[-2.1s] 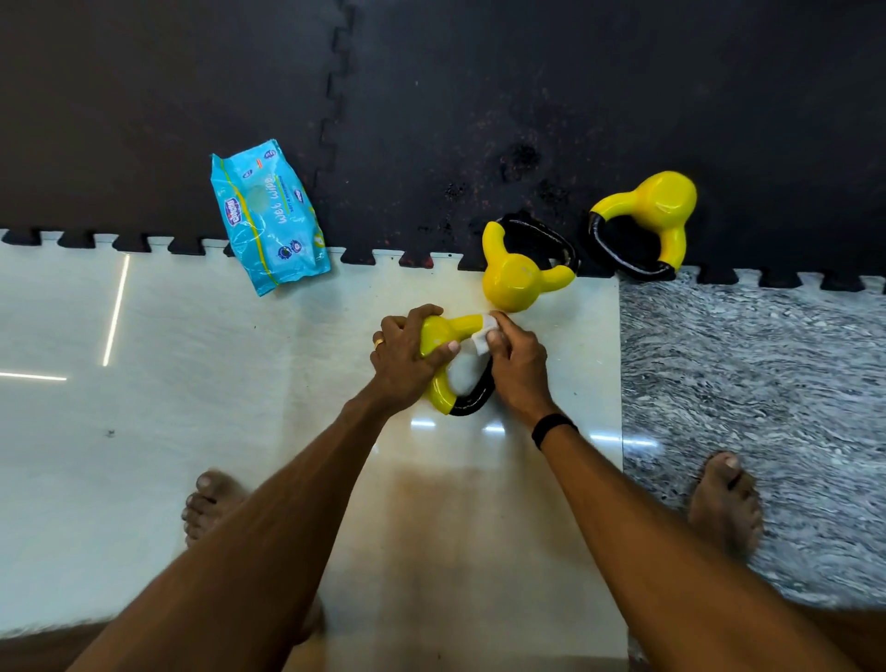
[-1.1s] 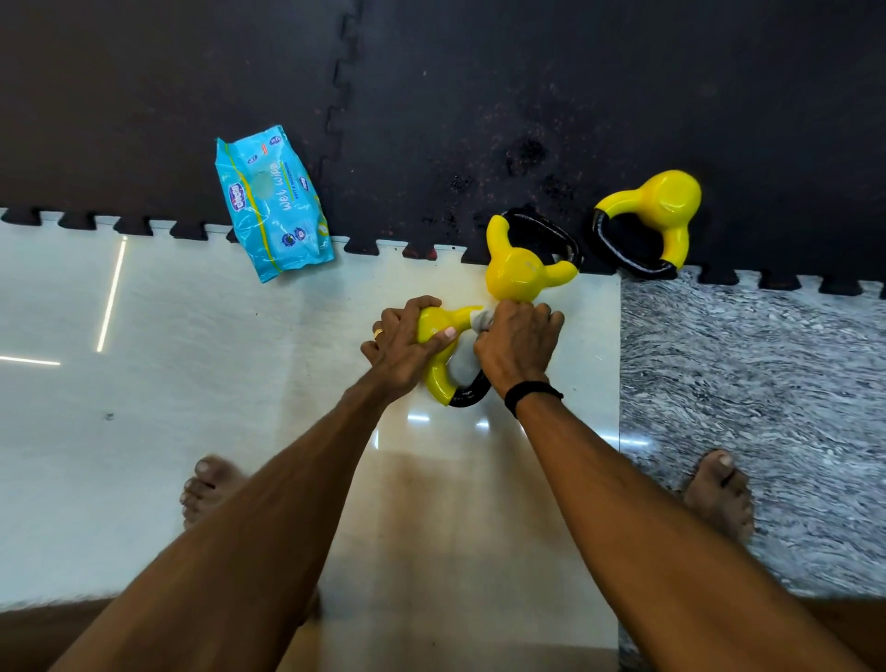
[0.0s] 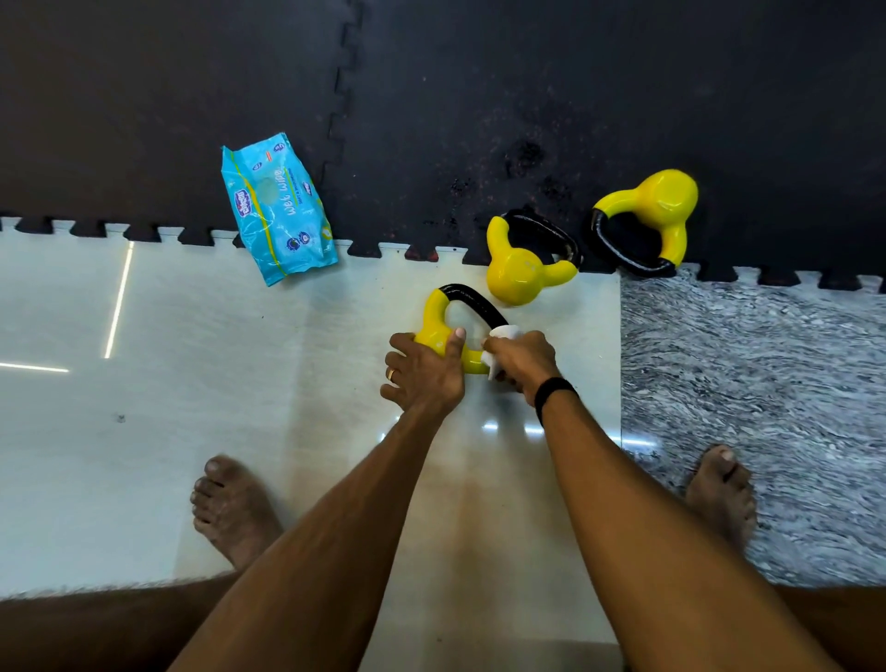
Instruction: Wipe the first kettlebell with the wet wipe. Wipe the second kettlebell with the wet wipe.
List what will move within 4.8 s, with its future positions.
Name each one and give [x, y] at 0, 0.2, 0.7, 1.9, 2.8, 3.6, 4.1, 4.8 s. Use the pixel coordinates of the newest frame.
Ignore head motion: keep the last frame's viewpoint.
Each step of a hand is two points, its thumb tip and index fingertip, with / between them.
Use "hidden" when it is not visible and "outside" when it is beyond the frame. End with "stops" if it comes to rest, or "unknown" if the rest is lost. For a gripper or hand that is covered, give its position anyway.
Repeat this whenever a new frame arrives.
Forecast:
yellow kettlebell with black handle: [450, 339] [450, 340] [448, 339] [387, 324] [383, 335] stops
yellow kettlebell with black handle: [526, 260] [526, 260] [526, 260] [526, 260] [541, 275] [550, 356] [546, 362] [546, 367]
white wet wipe: [498, 342] [507, 350] [503, 325] [509, 287] [539, 292] [612, 324] [584, 337] [578, 327]
left hand: [457, 326]/[411, 339] [454, 330]/[411, 344] [452, 331]/[411, 347] [405, 296]/[369, 296] [534, 272]/[517, 279] [546, 365]/[524, 342] [543, 369]/[527, 350] [545, 368]/[530, 349]
right hand: [480, 343]/[492, 351] [489, 345]/[491, 357] [487, 330]/[508, 335] [512, 287]/[508, 302] [529, 304]/[524, 293] [621, 332]/[617, 318] [585, 353]/[577, 311] [570, 368]/[565, 318]

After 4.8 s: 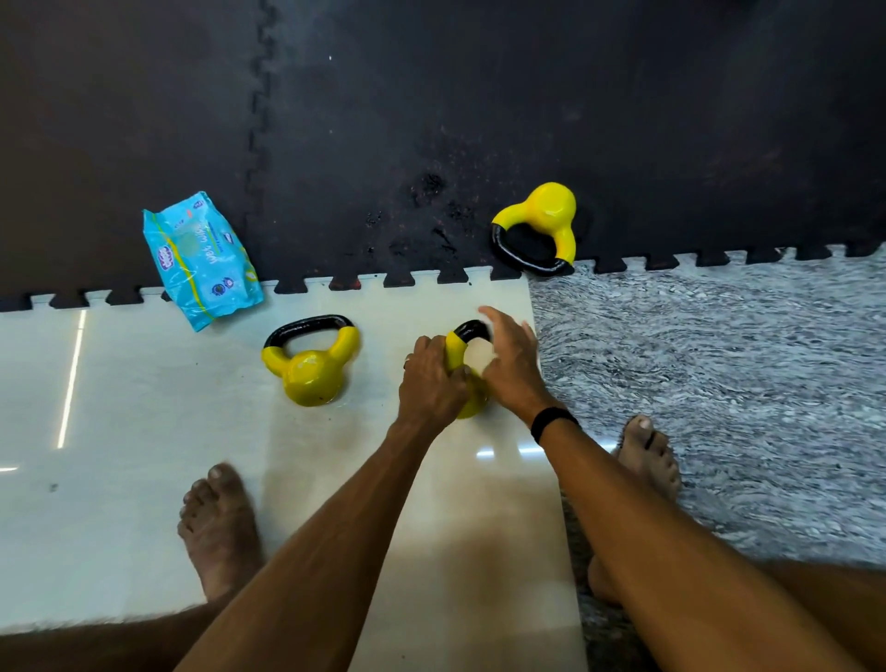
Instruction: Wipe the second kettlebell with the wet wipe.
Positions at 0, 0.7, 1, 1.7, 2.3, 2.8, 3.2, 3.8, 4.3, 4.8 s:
yellow kettlebell with black handle: [468, 369] [467, 364] [471, 375] [445, 373] [463, 366] [455, 361] [461, 363] [465, 372] [464, 370] [449, 348]
white wet wipe: [487, 327] [473, 317] [510, 353] [484, 342] [492, 352] [458, 322] [454, 328] [471, 326] [460, 314] [454, 324]
left hand: [463, 368]/[449, 354] [463, 372]/[453, 365] [454, 377]/[442, 374] [438, 376]/[422, 377] [457, 360]/[438, 356] [450, 351]/[433, 352] [453, 348]/[437, 346] [460, 356]/[444, 351] [456, 354]/[446, 339] [445, 344]/[439, 333]
right hand: [485, 365]/[477, 321] [480, 367]/[466, 320] [499, 381]/[502, 344] [478, 355]/[491, 324] [494, 352]/[505, 348] [468, 322]/[463, 309] [461, 322]/[453, 304] [480, 332]/[470, 314] [462, 307]/[452, 315] [471, 324]/[460, 326]

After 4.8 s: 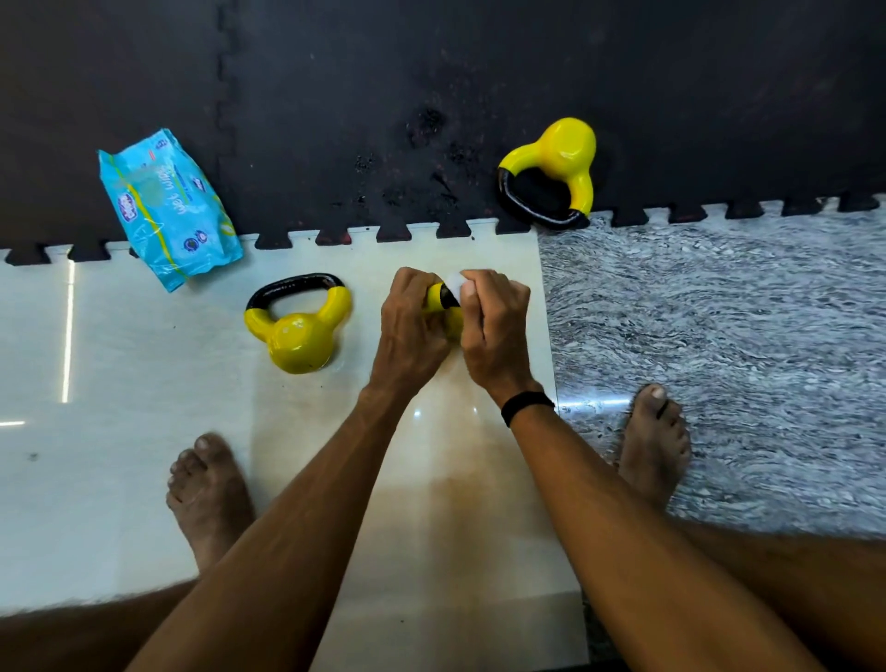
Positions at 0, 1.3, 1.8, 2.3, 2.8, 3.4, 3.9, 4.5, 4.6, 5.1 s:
yellow kettlebell with black handle: [450, 313] [434, 365] [429, 373] [426, 373] [427, 369] [433, 361] [432, 352] [444, 335] stops
white wet wipe: [455, 285] [473, 343] [469, 369] [442, 399] [426, 415] [440, 402] [460, 378] [485, 348] [491, 334] [473, 343]
left hand: [446, 307]/[439, 295] [386, 415]/[421, 335] [373, 414]/[422, 342] [432, 382]/[436, 337] [436, 376]/[433, 327] [439, 368]/[433, 322] [438, 363]/[434, 316] [446, 341]/[437, 297] stops
right hand: [475, 286]/[462, 288] [497, 392]/[472, 370] [492, 416]/[467, 383] [451, 433]/[430, 417] [438, 426]/[419, 415] [465, 406]/[447, 396] [456, 421]/[439, 401] [488, 376]/[492, 341] [474, 363]/[494, 332] [510, 313]/[467, 327]

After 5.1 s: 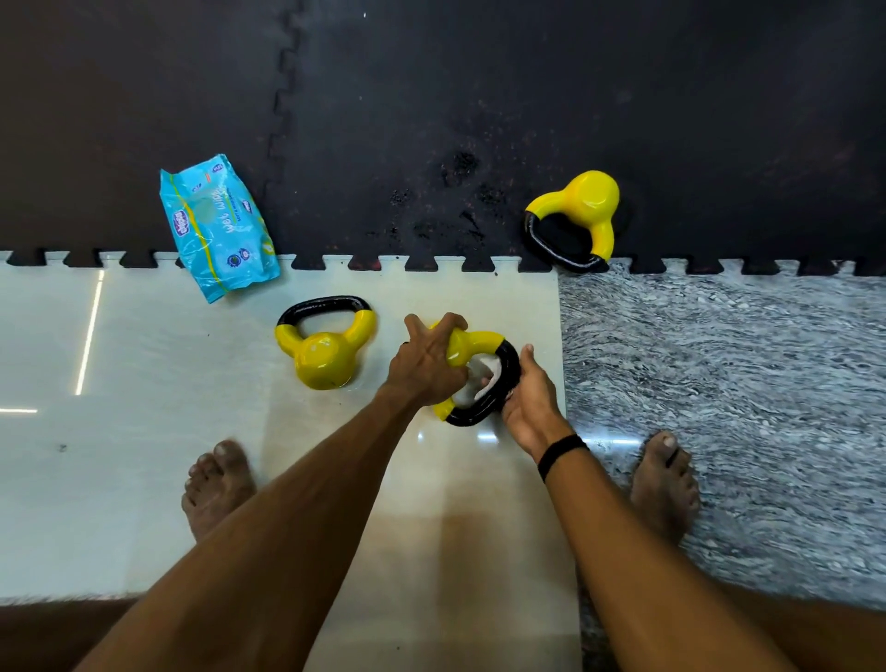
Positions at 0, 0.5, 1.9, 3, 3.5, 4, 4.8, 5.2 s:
yellow kettlebell with black handle: [464, 369] [469, 358] [470, 357] [472, 361] [478, 357] [479, 356] [480, 353] [447, 337]
white wet wipe: [489, 374] [490, 386] hidden [475, 350] [497, 367] [506, 367] [531, 373] [551, 300]
left hand: [467, 368]/[459, 329] [482, 355]/[460, 321] [485, 362]/[458, 320] [479, 373]/[439, 358] [485, 368]/[440, 356] [487, 365]/[441, 359] [490, 360]/[433, 352] [448, 335]/[390, 328]
right hand: [527, 348]/[484, 358] [528, 370]/[489, 362] [472, 296]/[472, 331] [484, 356]/[479, 348] [506, 424]/[499, 375] [485, 444]/[509, 383] [526, 361]/[527, 358] [567, 300]/[567, 289]

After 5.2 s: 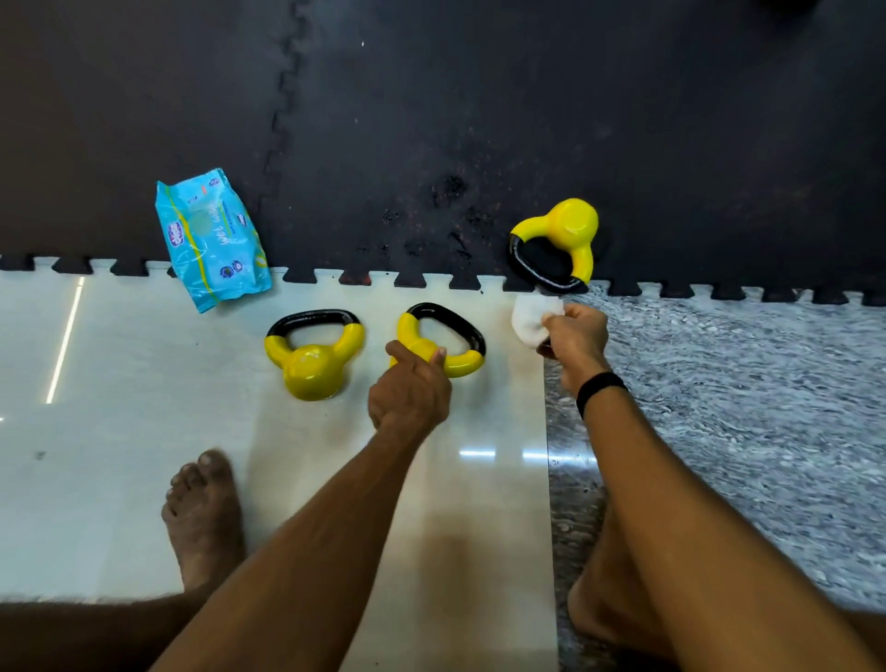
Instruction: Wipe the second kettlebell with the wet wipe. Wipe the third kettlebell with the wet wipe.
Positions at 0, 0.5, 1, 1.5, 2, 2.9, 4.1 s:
yellow kettlebell with black handle: [433, 352] [376, 331] stops
yellow kettlebell with black handle: [559, 242] [559, 242] [527, 319] [477, 397] [499, 392] [481, 382] [481, 383]
white wet wipe: [533, 319] [535, 330] [508, 390] [516, 391] [546, 347] [534, 351] [494, 350]
left hand: [434, 351]/[378, 342] [381, 327]/[329, 299] [392, 334]/[377, 297] [417, 353]/[425, 332] [502, 391]/[471, 380] [470, 377]/[452, 358] [480, 418]/[451, 348]
right hand: [548, 319]/[548, 309] [542, 308]/[558, 284] [516, 362]/[517, 354] [509, 382]/[515, 387] [547, 334]/[554, 333] [546, 344]/[546, 330] [505, 354]/[495, 357]

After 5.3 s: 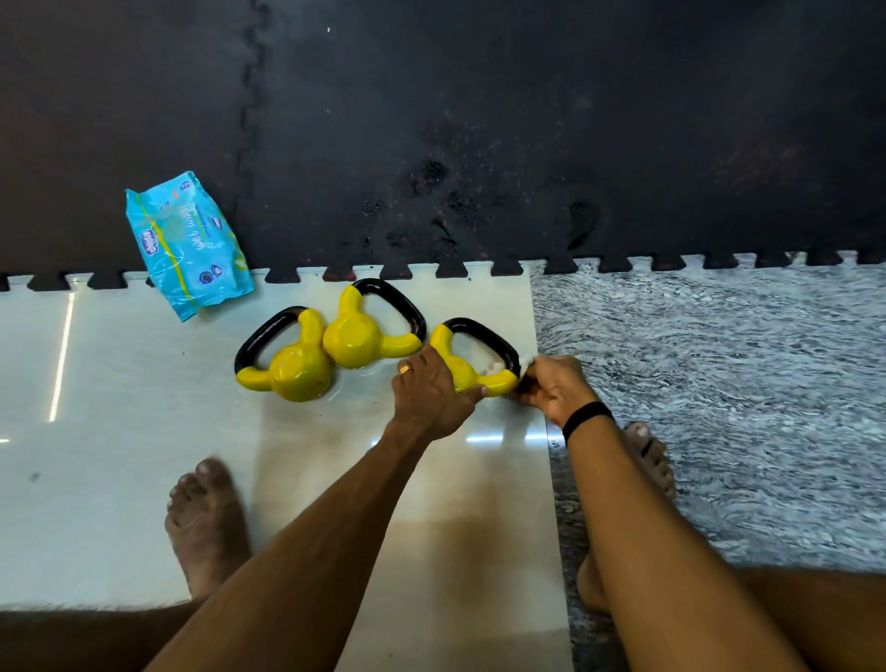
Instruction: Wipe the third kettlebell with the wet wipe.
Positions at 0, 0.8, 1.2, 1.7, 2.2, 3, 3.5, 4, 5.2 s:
yellow kettlebell with black handle: [467, 366] [473, 384] [475, 382] [475, 351] [448, 338] [473, 325] [465, 331] [461, 338] [448, 349]
white wet wipe: [507, 371] [476, 330] [480, 344] [468, 337] [499, 345] [496, 313] [497, 313] [493, 338] [428, 350]
left hand: [484, 386]/[429, 348] [477, 415]/[436, 350] [479, 410]/[440, 352] [466, 344]/[452, 328] [427, 329]/[421, 312] [463, 321]/[447, 323] [464, 348]/[445, 323] [458, 352]/[434, 321] [439, 373]/[437, 362]
right hand: [522, 379]/[513, 365] [472, 329]/[469, 332] [465, 334]/[468, 350] [467, 333]/[459, 332] [499, 344]/[490, 331] [494, 312]/[499, 311] [485, 324]/[476, 314] [496, 356]/[484, 347] [445, 383]/[431, 354]

